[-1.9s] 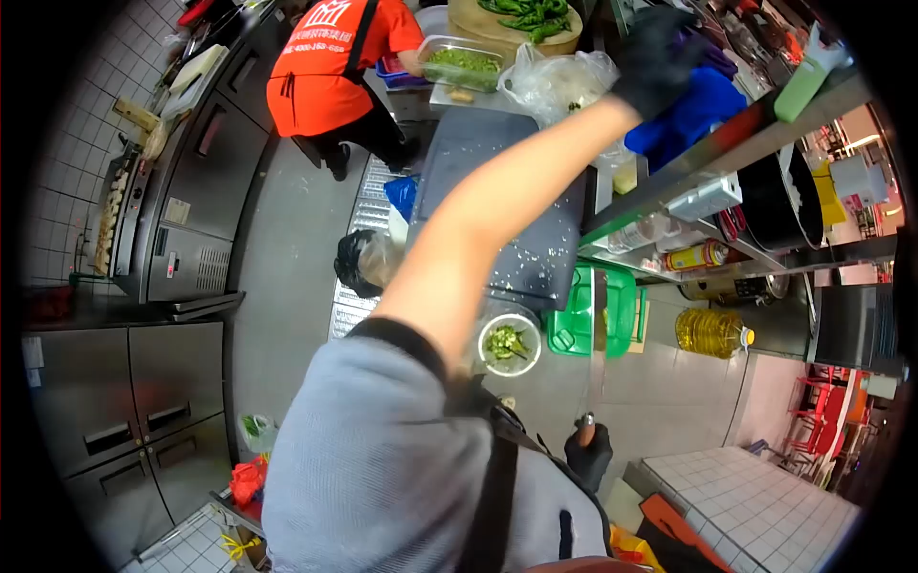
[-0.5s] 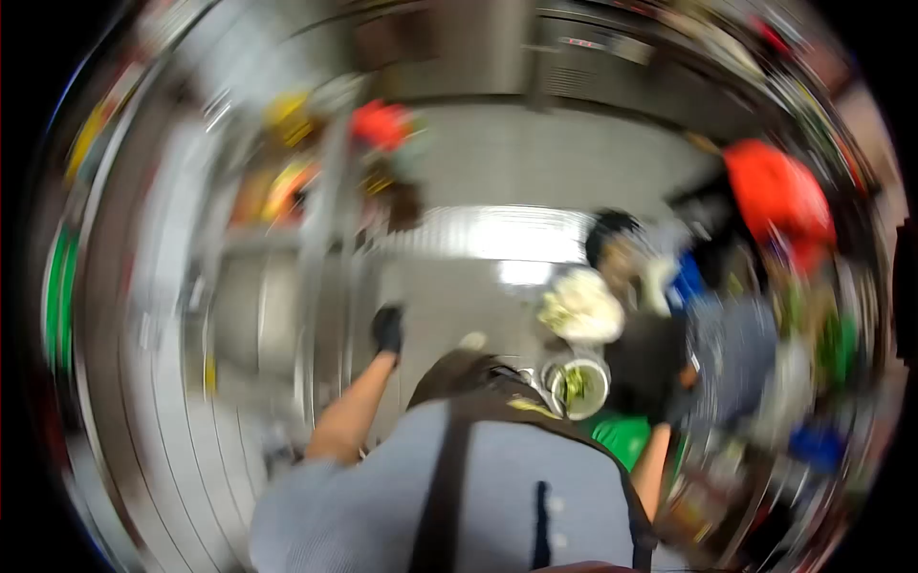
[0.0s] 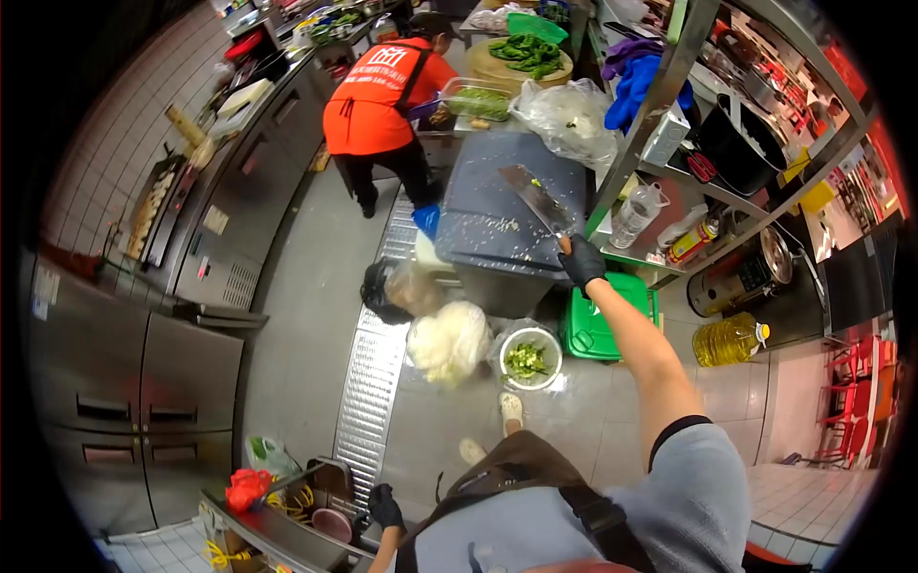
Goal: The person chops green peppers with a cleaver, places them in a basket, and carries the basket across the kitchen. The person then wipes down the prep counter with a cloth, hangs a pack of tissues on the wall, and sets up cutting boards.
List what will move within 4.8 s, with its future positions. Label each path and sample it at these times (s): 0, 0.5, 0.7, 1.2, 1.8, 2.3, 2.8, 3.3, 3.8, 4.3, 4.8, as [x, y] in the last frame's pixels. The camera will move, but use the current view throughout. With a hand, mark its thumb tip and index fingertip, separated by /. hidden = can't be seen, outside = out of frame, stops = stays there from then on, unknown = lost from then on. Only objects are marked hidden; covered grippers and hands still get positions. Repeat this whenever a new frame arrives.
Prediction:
steel cleaver with wooden handle: [536, 201] [545, 178] [546, 180] [555, 185] [555, 185] hidden hidden hidden hidden hidden hidden
left hand: [385, 488]/[389, 489] [401, 456]/[402, 457] [405, 429]/[403, 428] [545, 342]/[542, 340] [789, 309]/[785, 305] [867, 332]/[871, 313] [848, 361]/[850, 357] [846, 360]/[845, 358] [859, 367]/[859, 364] [872, 354]/[872, 351] [870, 350]/[869, 346]
right hand: [563, 252]/[571, 245] [565, 207]/[566, 205] [569, 214]/[570, 210] [714, 455]/[723, 448] [811, 456]/[815, 454] [819, 460]/[819, 461] [862, 386]/[864, 384] [858, 330]/[859, 325] [857, 340]/[858, 337] [858, 317]/[856, 322] [857, 302]/[854, 302]

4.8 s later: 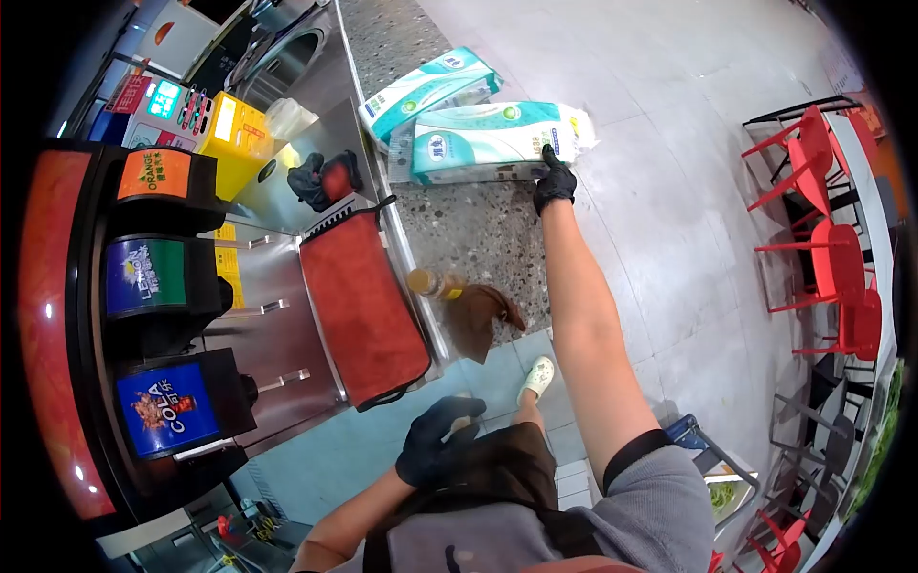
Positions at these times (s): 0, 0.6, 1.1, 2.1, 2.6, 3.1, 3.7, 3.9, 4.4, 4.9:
teal and white tissue pack: [495, 142] [590, 199] [728, 341] hidden outside hidden hidden hidden outside outside
left hand: [475, 429]/[477, 408] [509, 349]/[500, 316] [662, 323]/[659, 279] unknown
right hand: [545, 146]/[548, 150] [661, 248]/[662, 225] [759, 417]/[752, 384] unknown

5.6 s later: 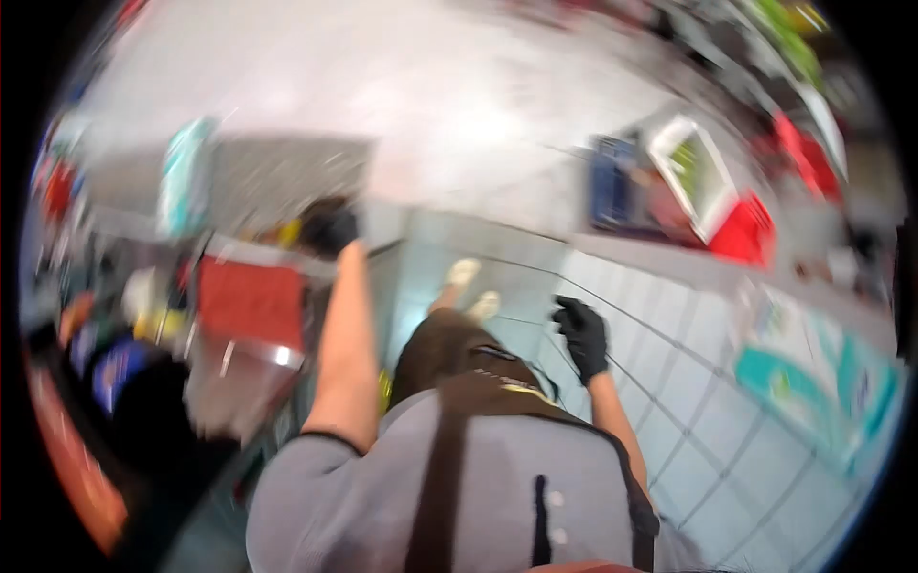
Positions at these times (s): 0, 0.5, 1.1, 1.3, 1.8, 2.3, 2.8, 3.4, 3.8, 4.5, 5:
brown cloth: [321, 223] [328, 224] [348, 214] [487, 223] [603, 464] [490, 520] [416, 563] outside [353, 571] outside outside
left hand: [330, 216]/[323, 217] [345, 228]/[339, 229] [363, 210]/[369, 202] [481, 224]/[485, 214] [648, 431]/[677, 417] [610, 480]/[609, 477] [528, 571]/[528, 571] outside outside outside outside
right hand: [562, 317]/[557, 303] [614, 357]/[618, 344] [582, 344]/[580, 335] [583, 339]/[588, 325] [632, 470]/[636, 454] [493, 540]/[494, 536] outside outside outside outside outside

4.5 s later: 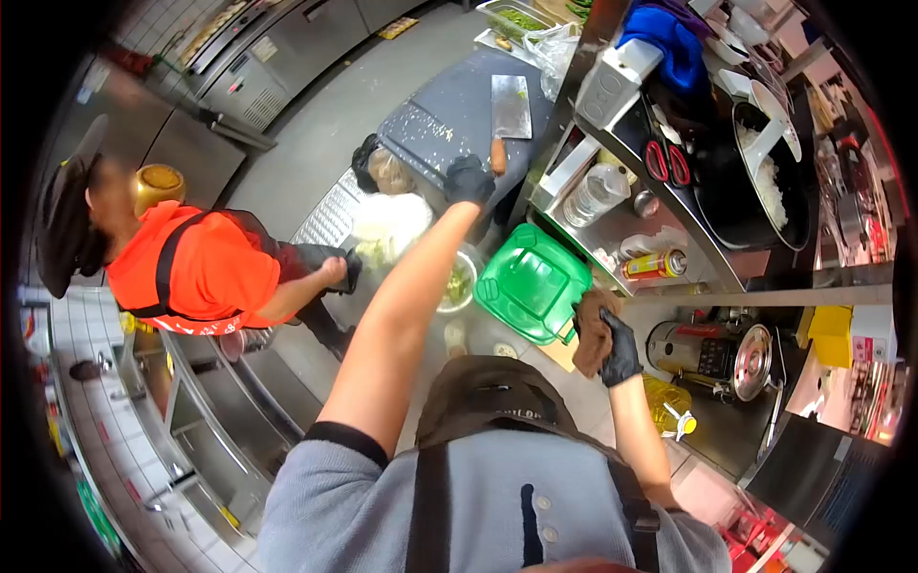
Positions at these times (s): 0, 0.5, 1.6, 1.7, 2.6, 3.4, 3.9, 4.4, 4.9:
steel cleaver with wooden handle: [509, 112] [504, 108] [293, 117] [295, 112] [309, 109] [304, 110] [286, 113] [281, 121] [285, 132]
brown cloth: [592, 331] [536, 297] [402, 81] [457, 98] [519, 113] [444, 58] [415, 79] [480, 145] [381, 125]
left hand: [491, 174]/[476, 166] [493, 146]/[486, 145] [273, 179]/[272, 171] [275, 171]/[273, 162] [295, 169]/[291, 159] [290, 173]/[285, 164] [278, 176]/[272, 168] [273, 179]/[270, 173] [275, 190]/[272, 182]
right hand: [604, 312]/[593, 301] [542, 276]/[537, 270] [411, 90]/[421, 76] [463, 101]/[477, 86] [516, 105]/[541, 101] [440, 54]/[440, 58] [417, 69]/[408, 76] [483, 145]/[487, 132] [388, 133]/[383, 115]

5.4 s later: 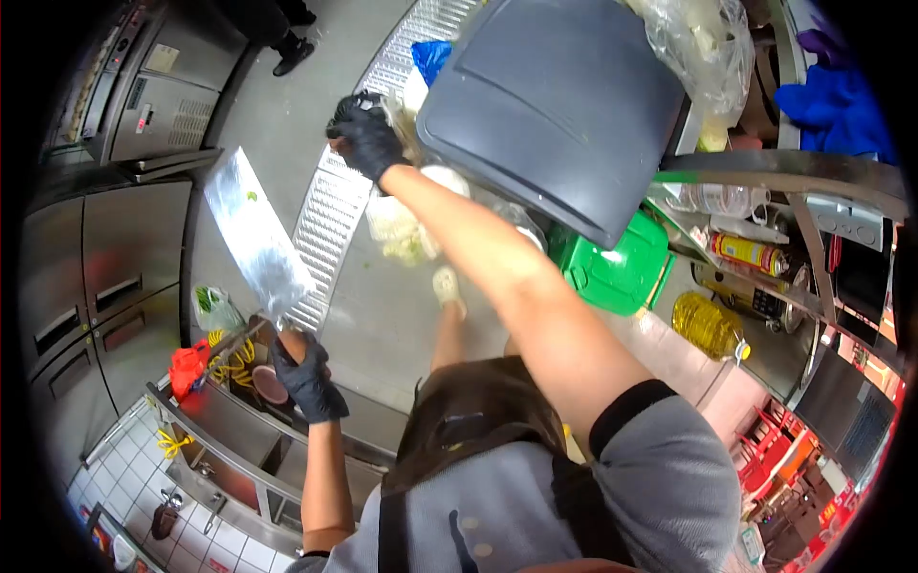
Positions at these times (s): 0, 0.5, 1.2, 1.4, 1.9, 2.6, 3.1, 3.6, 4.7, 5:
steel cleaver with wooden handle: [262, 244] [267, 187] [610, 68] [626, 73] [487, 173] [605, 168] [595, 117] [707, 268] [605, 103] [614, 110]
brown cloth: [341, 139] [452, 132] [659, 92] stops
left hand: [314, 343]/[293, 331] [311, 297]/[292, 282] [611, 147]/[597, 123] [626, 170]/[611, 142] [467, 329]/[448, 293] [516, 341]/[524, 304] [357, 378]/[347, 361] [625, 175]/[632, 136] [449, 144]/[446, 128] [438, 192]/[433, 178]
right hand: [348, 144]/[337, 131] [475, 115]/[463, 119] [637, 252]/[645, 225] [668, 240]/[677, 216] [551, 138]/[557, 122] [540, 270]/[551, 236] [610, 216]/[629, 169] [677, 378]/[708, 361] [644, 172]/[647, 143] [629, 313]/[647, 288]

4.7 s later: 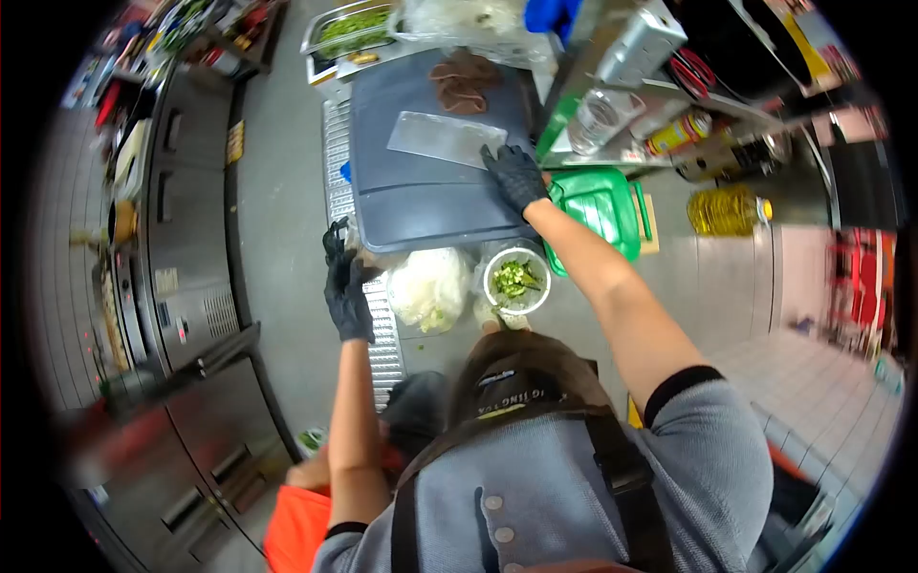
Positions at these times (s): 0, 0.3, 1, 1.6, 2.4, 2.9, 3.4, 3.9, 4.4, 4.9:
white cutting board: hidden [684, 416] [684, 416] [684, 416] [684, 416] [684, 416] [693, 410] [693, 410] [698, 403] [667, 377]
orange apron: [786, 466] [786, 466] [786, 466] [786, 466] [786, 466] [753, 494] [735, 484] [730, 486] [737, 497] [741, 498]
left hand: [358, 262]/[355, 252] [375, 286]/[373, 279] [560, 232]/[552, 226] [666, 223]/[664, 218] [781, 423]/[784, 419] [744, 492]/[742, 494] [745, 497]/[742, 499] [748, 498]/[743, 499] [738, 482]/[734, 481] [709, 435]/[699, 426]
right hand: [501, 169]/[488, 149] [556, 273]/[554, 248] [681, 341]/[685, 336] [733, 387]/[736, 387] [722, 427]/[720, 426] [718, 428]/[717, 426] [711, 425]/[714, 422] [713, 430]/[711, 426] [719, 433]/[715, 428] [733, 401]/[722, 391]

